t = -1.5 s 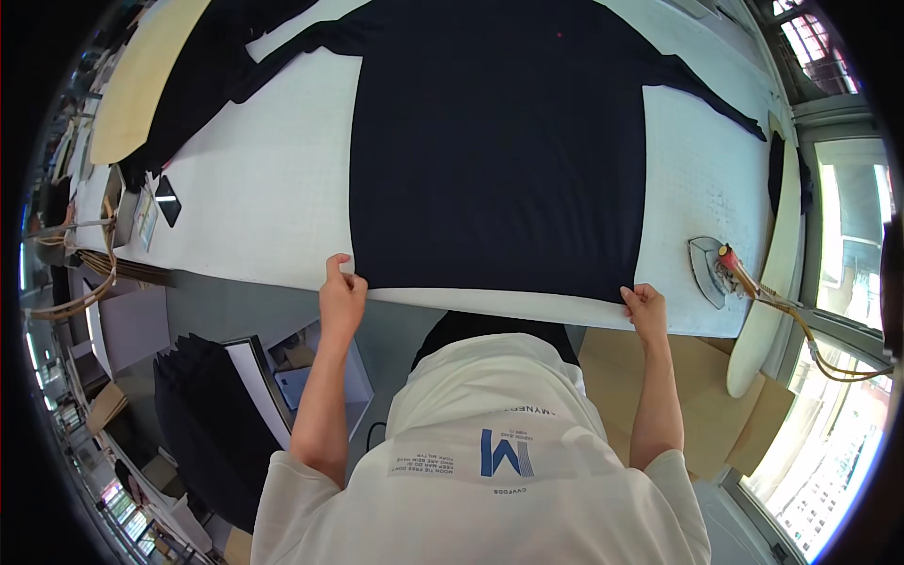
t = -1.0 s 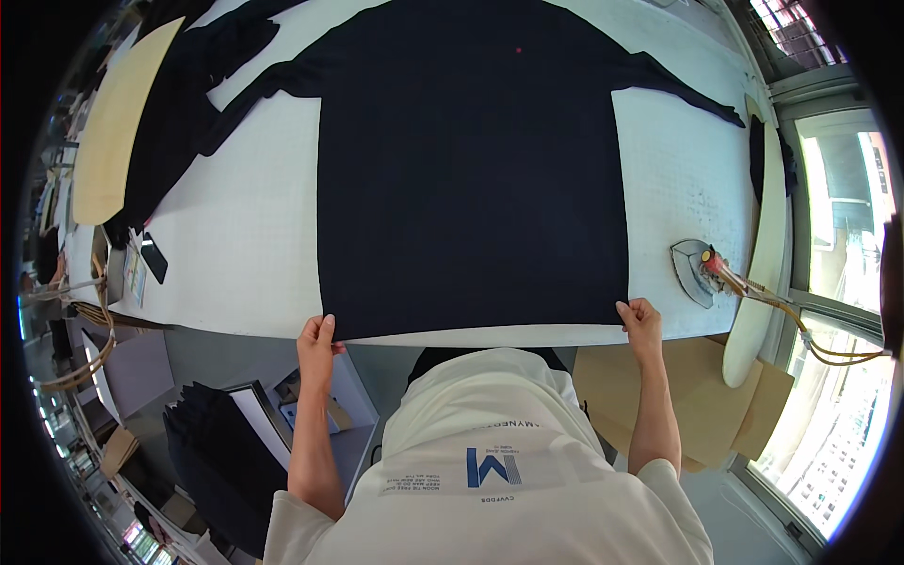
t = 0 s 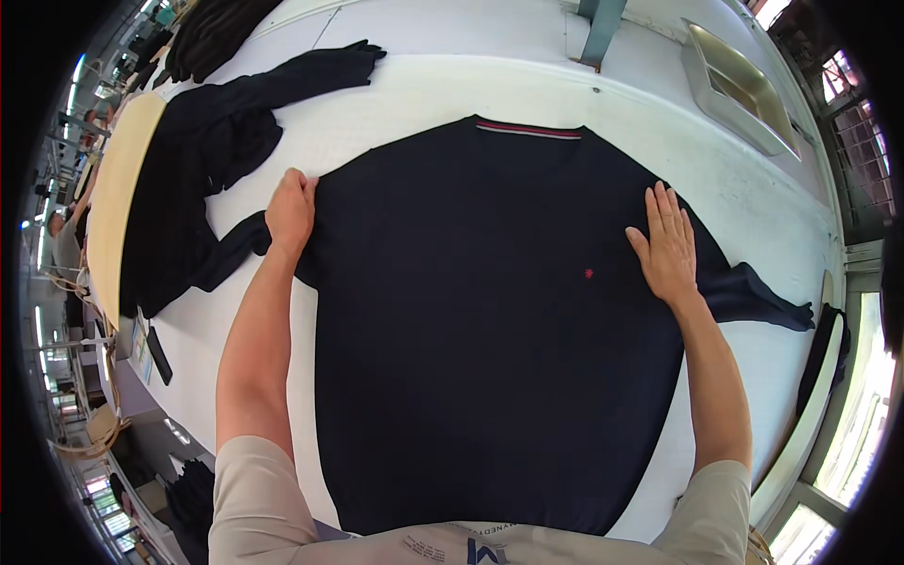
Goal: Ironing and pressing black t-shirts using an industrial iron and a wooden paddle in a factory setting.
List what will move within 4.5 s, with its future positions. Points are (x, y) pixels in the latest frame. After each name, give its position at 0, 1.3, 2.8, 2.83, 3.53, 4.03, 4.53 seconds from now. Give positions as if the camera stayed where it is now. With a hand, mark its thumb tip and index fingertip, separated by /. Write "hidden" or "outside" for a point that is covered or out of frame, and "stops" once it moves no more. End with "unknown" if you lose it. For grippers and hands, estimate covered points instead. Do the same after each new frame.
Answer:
dark navy long-sleeve shirt: (487, 325) (627, 348) (620, 387) (620, 387) (562, 364) (702, 421) (575, 361)
left hand: (312, 180)/(301, 187) (675, 228)/(674, 204) (685, 318)/(690, 313) (686, 301)/(690, 296) (669, 320)/(698, 316) (706, 329)/(718, 316) (495, 178)/(484, 189)
right hand: (628, 228)/(650, 189) (833, 390)/(833, 383) (746, 326)/(742, 316) (747, 311)/(743, 303) (783, 382)/(791, 378) (812, 357)/(809, 343) (713, 269)/(712, 256)

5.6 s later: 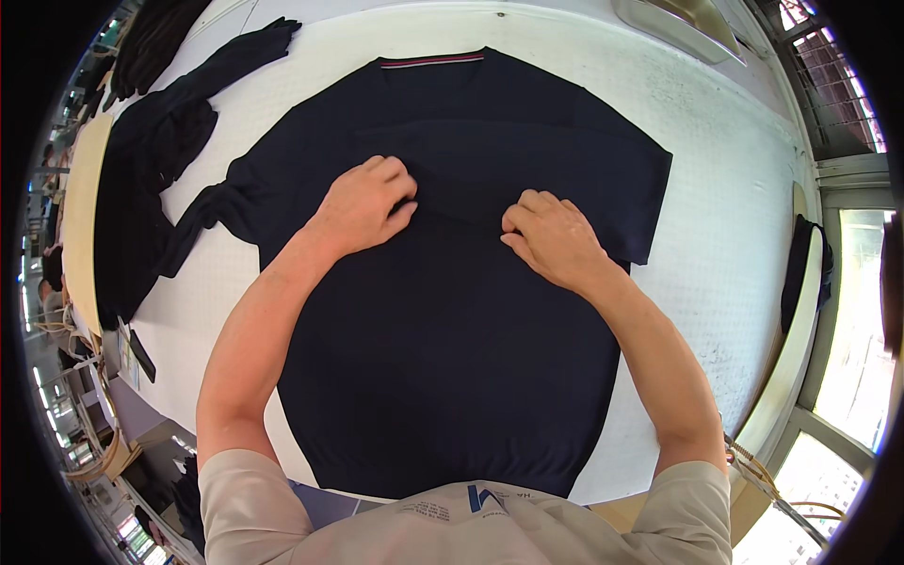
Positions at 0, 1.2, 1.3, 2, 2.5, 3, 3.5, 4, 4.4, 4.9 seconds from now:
dark navy long-sleeve shirt: (452, 275) (382, 307) (382, 307) (366, 276) (398, 277) (404, 281) (395, 279) (425, 272) (281, 293) (429, 278)
left hand: (406, 194)/(399, 191) (188, 301)/(181, 300) (177, 293)/(160, 286) (166, 335)/(164, 340) (161, 332)/(161, 340) (176, 341)/(190, 341) (179, 334)/(186, 329) (171, 337)/(178, 331) (113, 281)/(120, 251) (317, 194)/(297, 155)
right hand: (514, 230)/(524, 231) (591, 189)/(619, 159) (556, 199)/(577, 164) (274, 177)/(280, 153) (279, 250)/(275, 243) (275, 195)/(275, 187) (271, 233)/(260, 229) (295, 224)/(271, 220) (226, 201)/(234, 188) (471, 126)/(502, 138)

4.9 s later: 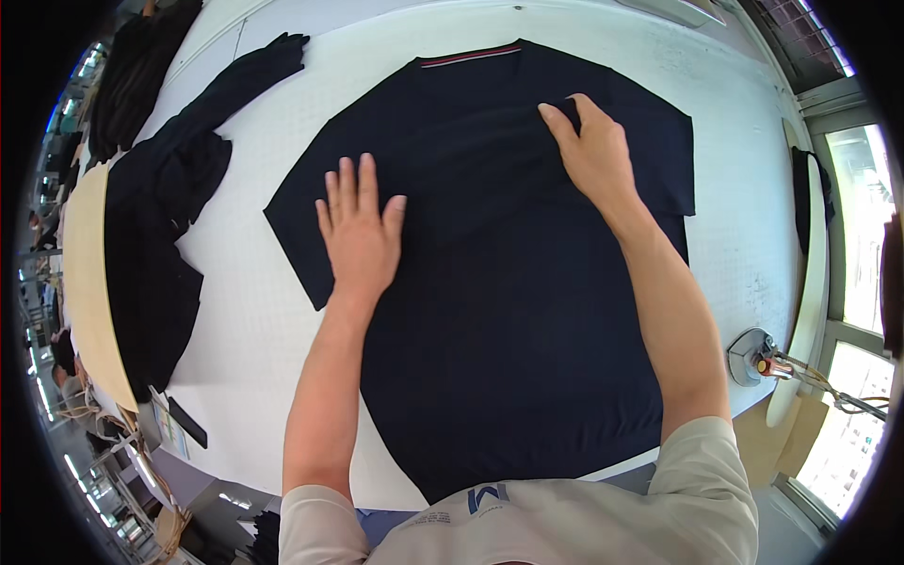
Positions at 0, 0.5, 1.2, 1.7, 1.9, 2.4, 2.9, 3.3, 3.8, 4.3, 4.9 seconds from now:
dark navy long-sleeve shirt: (501, 268) (505, 269) (505, 269) (512, 281) (479, 290) (480, 277) (488, 276) (439, 309) (507, 267) (516, 274) (521, 263)
left hand: (385, 197)/(354, 159) (317, 206)/(287, 186) (401, 431)/(372, 416) (495, 267)/(450, 228) (247, 285)/(251, 257) (210, 391)/(206, 369) (203, 417)/(200, 395) (202, 318)/(199, 290) (376, 212)/(335, 185) (311, 258)/(280, 243) (364, 472)/(370, 463)
right hand: (545, 109)/(566, 118) (502, 180)/(513, 136) (682, 376)/(696, 358) (533, 172)/(549, 177) (312, 207)/(337, 206) (381, 251)/(356, 247) (379, 265)/(347, 263) (505, 220)/(486, 209) (525, 138)/(554, 154) (569, 183)/(581, 146) (724, 376)/(714, 373)

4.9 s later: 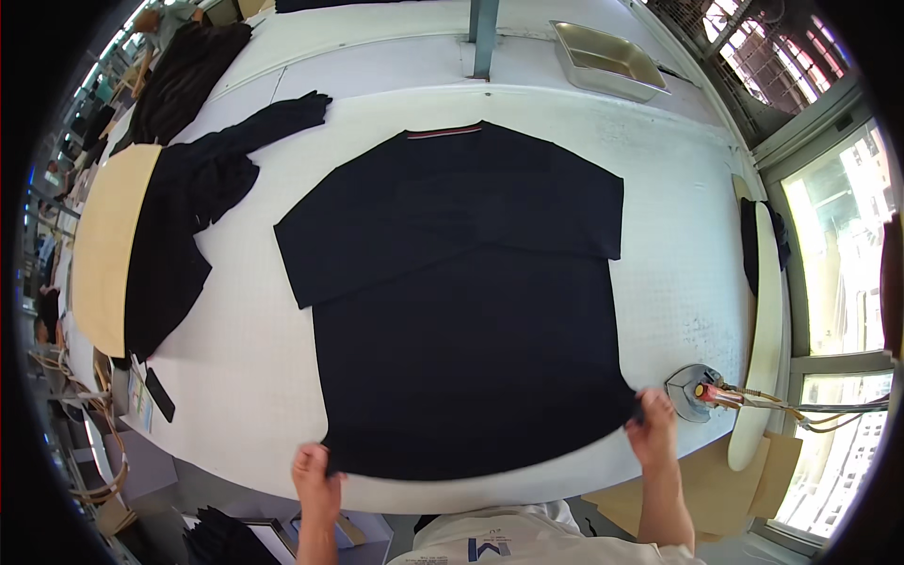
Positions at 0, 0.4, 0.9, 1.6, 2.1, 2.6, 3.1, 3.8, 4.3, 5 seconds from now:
dark navy long-sleeve shirt: (463, 297) (456, 214) (452, 227) (410, 356) hidden outside outside stops
torso-shaped wooden board: (110, 247) (110, 247) (110, 247) (110, 247) (110, 247) (110, 247) (110, 247) (227, 299) (302, 308) (302, 308)
dark navy long-sleeve shirt: (172, 233) (172, 233) (172, 233) (172, 233) (172, 233) (172, 233) (172, 233) (172, 233) (172, 233) (144, 277)
left hand: (312, 447)/(320, 443) (271, 172)/(296, 165) (312, 292)/(299, 295) (287, 427)/(297, 400) unknown
right hand: (648, 393)/(638, 393) (597, 133)/(578, 132) (599, 248)/(611, 247) (654, 194)/(629, 194) unknown

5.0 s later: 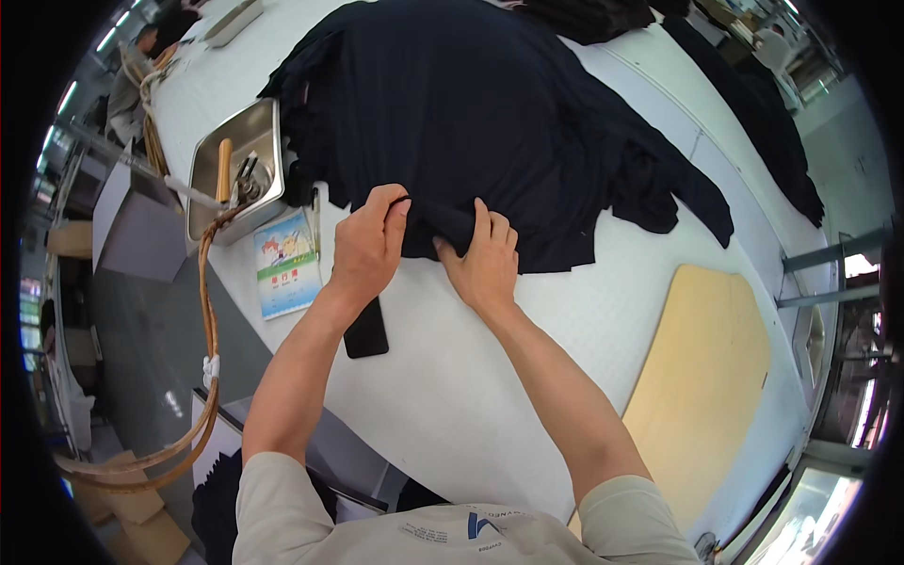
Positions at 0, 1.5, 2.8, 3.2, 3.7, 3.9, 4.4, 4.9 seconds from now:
torso-shaped wooden board: (692, 403) (692, 403) (692, 403) (692, 403) outside outside (681, 525) outside
dark navy long-sleeve shirt: (459, 134) (703, 493) (770, 451) (642, 484) (667, 488) (681, 496) (727, 474) (780, 518)
left hand: (404, 216)/(401, 205) (556, 482)/(562, 470) (688, 379)/(692, 355) (472, 559)/(458, 545) (551, 563)/(567, 550) (645, 445)/(638, 413) (807, 403)/(810, 378) unknown
right hand: (451, 252)/(488, 206) (682, 517)/(681, 511) (778, 458)/(786, 444) outside outside (767, 504)/(769, 498) (821, 459)/(810, 461) unknown

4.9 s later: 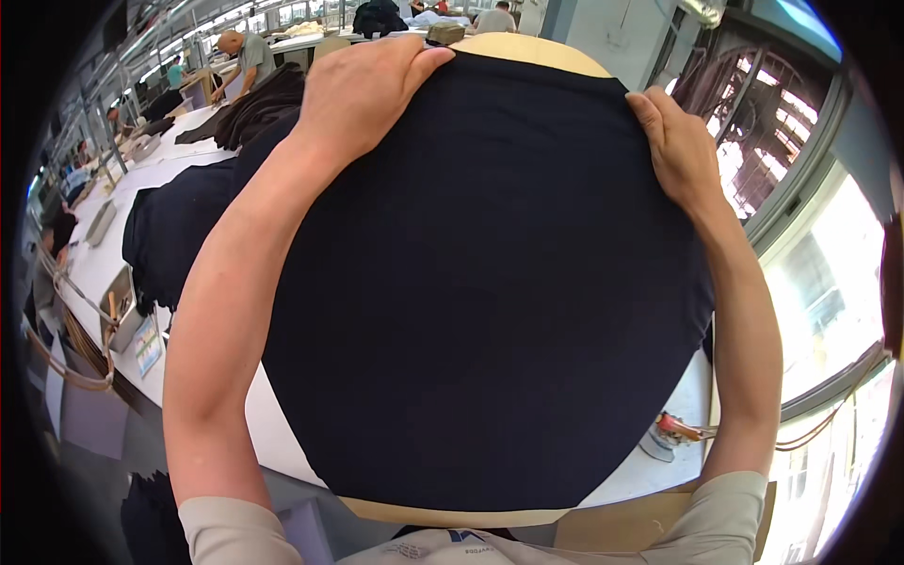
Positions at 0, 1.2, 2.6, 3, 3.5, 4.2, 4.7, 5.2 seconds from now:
torso-shaped wooden board: (473, 410) (437, 392) (499, 355) (494, 376) (433, 513) (443, 517) (445, 556) outside
dark navy long-sleeve shirt: (480, 282) (446, 313) (507, 310) (509, 321) (476, 337) (459, 335) (442, 411) (443, 453)
left hand: (445, 59)/(405, 74) (255, 155)/(269, 154) (311, 147)/(311, 133) (271, 168)/(275, 141) (279, 314)/(277, 306) (273, 310)/(274, 310) (297, 467)/(306, 469) (323, 554)/(327, 545)
right hand: (626, 98)/(639, 117) (678, 194)/(672, 201) (636, 161)/(633, 163) (714, 199)/(708, 188) (674, 357)/(681, 342) (626, 331)/(615, 342) (592, 473)/(584, 479) outside/(544, 554)

